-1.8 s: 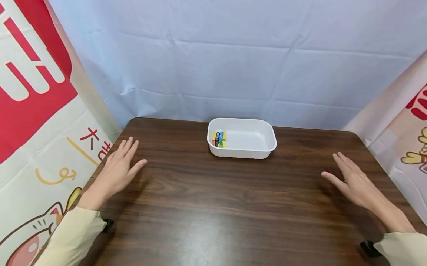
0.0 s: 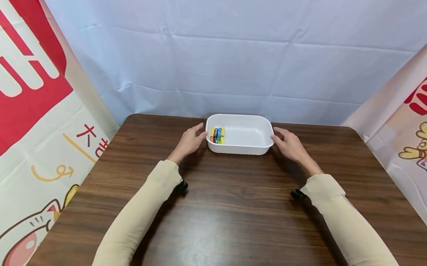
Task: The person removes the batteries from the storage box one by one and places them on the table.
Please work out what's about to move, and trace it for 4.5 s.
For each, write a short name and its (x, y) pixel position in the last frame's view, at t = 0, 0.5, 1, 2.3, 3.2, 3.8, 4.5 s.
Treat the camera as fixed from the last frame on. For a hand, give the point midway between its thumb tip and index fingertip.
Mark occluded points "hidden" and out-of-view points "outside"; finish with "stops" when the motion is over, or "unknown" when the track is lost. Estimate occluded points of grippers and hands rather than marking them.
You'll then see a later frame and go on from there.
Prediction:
white plastic storage box: (240, 134) (240, 134) (239, 137) (238, 154) (235, 165) (234, 173) (233, 180)
left hand: (210, 127) (213, 128) (213, 130) (208, 148) (203, 161) (201, 169) (199, 174)
right hand: (278, 131) (276, 131) (275, 134) (277, 152) (275, 165) (275, 173) (276, 183)

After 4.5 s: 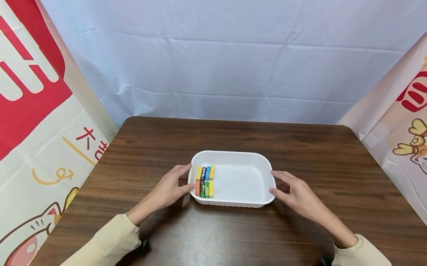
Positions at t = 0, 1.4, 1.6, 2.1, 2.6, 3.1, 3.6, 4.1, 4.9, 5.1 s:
yellow battery: (211, 189) (211, 189) (211, 189) (211, 189) (211, 189) (210, 188) (210, 188) (212, 186) (258, 151) (274, 147)
right hand: (274, 181) (236, 166) (230, 168) (219, 182) (215, 188) (213, 188) (213, 189) (215, 187) (262, 153) (277, 150)

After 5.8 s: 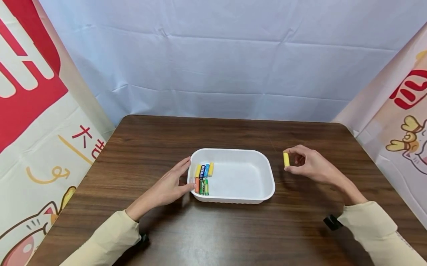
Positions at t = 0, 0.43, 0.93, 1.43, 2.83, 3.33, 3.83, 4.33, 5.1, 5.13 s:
yellow battery: (286, 160) (280, 168) (276, 171) (276, 170) hidden (273, 170) stops
right hand: (289, 161) (282, 168) (279, 171) (279, 171) (278, 171) (279, 170) (282, 163) (272, 155) (230, 161) (229, 161)

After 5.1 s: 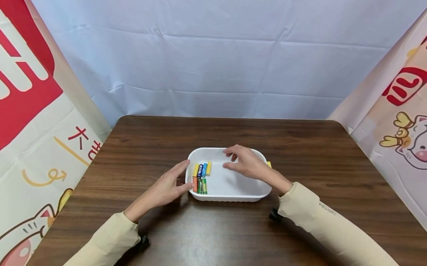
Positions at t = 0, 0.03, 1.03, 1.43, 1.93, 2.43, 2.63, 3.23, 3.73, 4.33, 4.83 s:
yellow battery: (209, 168) (209, 168) (209, 167) (209, 168) (237, 145) (277, 149) (279, 158) (276, 168) stops
right hand: (227, 160) (226, 160) (213, 170) (213, 171) (239, 150) (281, 153) (283, 161) (280, 169) (281, 168) (279, 156) (235, 168)

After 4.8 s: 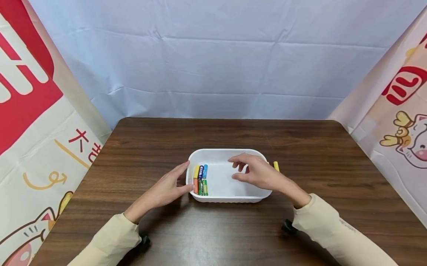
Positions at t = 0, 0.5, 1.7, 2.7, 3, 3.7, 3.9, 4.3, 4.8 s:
light green battery: (205, 188) (205, 188) (205, 187) (281, 147) (287, 160) (286, 169) stops
right hand: (235, 169) (213, 183) (209, 188) (283, 149) (291, 160) (289, 168) (288, 168) (289, 163) (284, 152)

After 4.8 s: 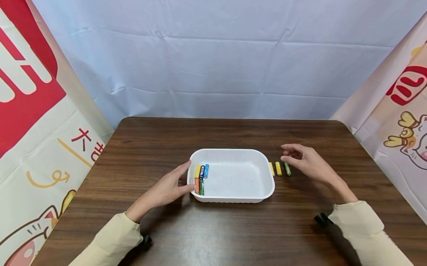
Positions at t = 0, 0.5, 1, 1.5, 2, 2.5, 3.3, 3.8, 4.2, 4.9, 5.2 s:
light blue battery: (206, 171) (206, 171) (206, 171) (206, 171) (207, 170) (208, 169) (259, 142) (292, 150) (297, 161) (295, 169) (294, 168)
right hand: (285, 152) (240, 155) (218, 165) (213, 170) (211, 173) (213, 174) (264, 146) (296, 152) (301, 162) (299, 168) (298, 168)

